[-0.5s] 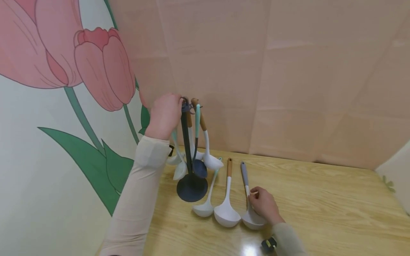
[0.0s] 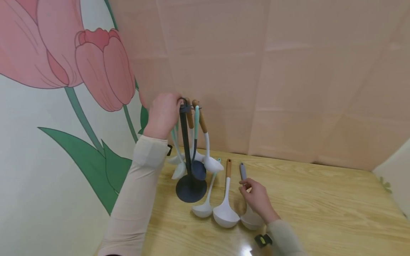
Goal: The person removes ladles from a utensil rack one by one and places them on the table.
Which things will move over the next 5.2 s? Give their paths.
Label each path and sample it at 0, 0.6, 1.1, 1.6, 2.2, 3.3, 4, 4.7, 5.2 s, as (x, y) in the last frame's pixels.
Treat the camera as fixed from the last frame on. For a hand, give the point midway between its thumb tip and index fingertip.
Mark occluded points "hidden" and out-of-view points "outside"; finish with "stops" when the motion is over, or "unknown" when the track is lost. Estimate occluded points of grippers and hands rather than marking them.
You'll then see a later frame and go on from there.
black ladle with teal handle: (195, 144) (195, 144) (195, 144) (195, 144) (194, 150) (199, 160) (202, 164) (200, 166) (200, 167)
right hand: (248, 185) (226, 177) (212, 171) (204, 166) (199, 162) (202, 169) stops

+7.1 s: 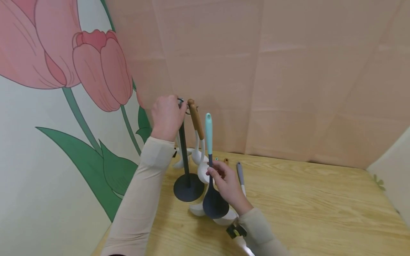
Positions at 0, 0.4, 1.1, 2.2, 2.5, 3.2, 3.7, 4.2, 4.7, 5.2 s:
black ladle with teal handle: (211, 167) (217, 170) (234, 177) (263, 187) (264, 193) (263, 197) (266, 198) (263, 198) stops
right hand: (216, 167) (222, 168) (241, 174) (269, 181) (270, 188) (272, 196) (276, 203) stops

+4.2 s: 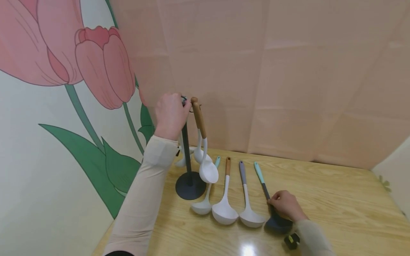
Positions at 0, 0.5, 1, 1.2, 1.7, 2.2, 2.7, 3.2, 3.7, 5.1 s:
white ladle with wooden handle: (205, 142) (205, 142) (205, 142) (205, 142) (205, 142) (205, 142) (205, 142) (205, 142) (191, 152) (194, 158)
right hand: (279, 202) (277, 203) (276, 203) (276, 202) (273, 195) (250, 186) (228, 180) (209, 168) (204, 166) (204, 166)

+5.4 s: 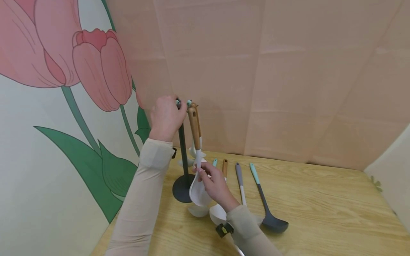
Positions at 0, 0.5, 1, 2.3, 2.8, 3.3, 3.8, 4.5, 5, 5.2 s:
white ladle with wooden handle: (199, 156) (204, 159) (210, 164) (230, 173) (244, 175) (256, 177) (268, 181) (285, 183) (287, 188) (289, 189)
right hand: (204, 168) (208, 170) (214, 174) (236, 181) (249, 181) (262, 180) (273, 183) (292, 184) (293, 189) (294, 191)

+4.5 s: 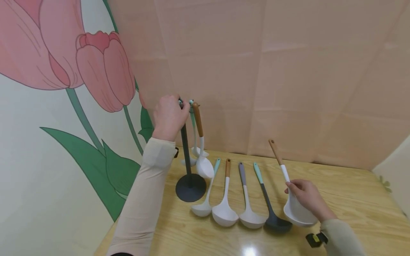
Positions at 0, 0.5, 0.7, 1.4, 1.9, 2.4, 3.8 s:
white ladle with wooden handle: (288, 183) (292, 187) (293, 189) (288, 195) (289, 196) (291, 196) (304, 199)
right hand: (295, 183) (297, 188) (298, 190) (295, 196) (298, 198) (298, 198) (272, 187)

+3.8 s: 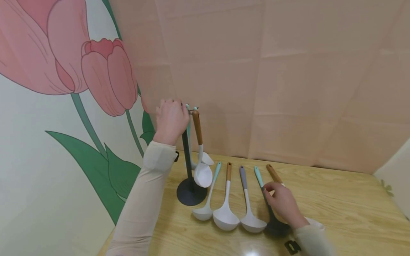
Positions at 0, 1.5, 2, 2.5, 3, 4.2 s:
white ladle with wooden handle: (201, 149) (201, 149) (201, 153) (199, 156) (200, 159) (202, 163)
right hand: (272, 190) (212, 173) (205, 167) (206, 166) (206, 171) (206, 173)

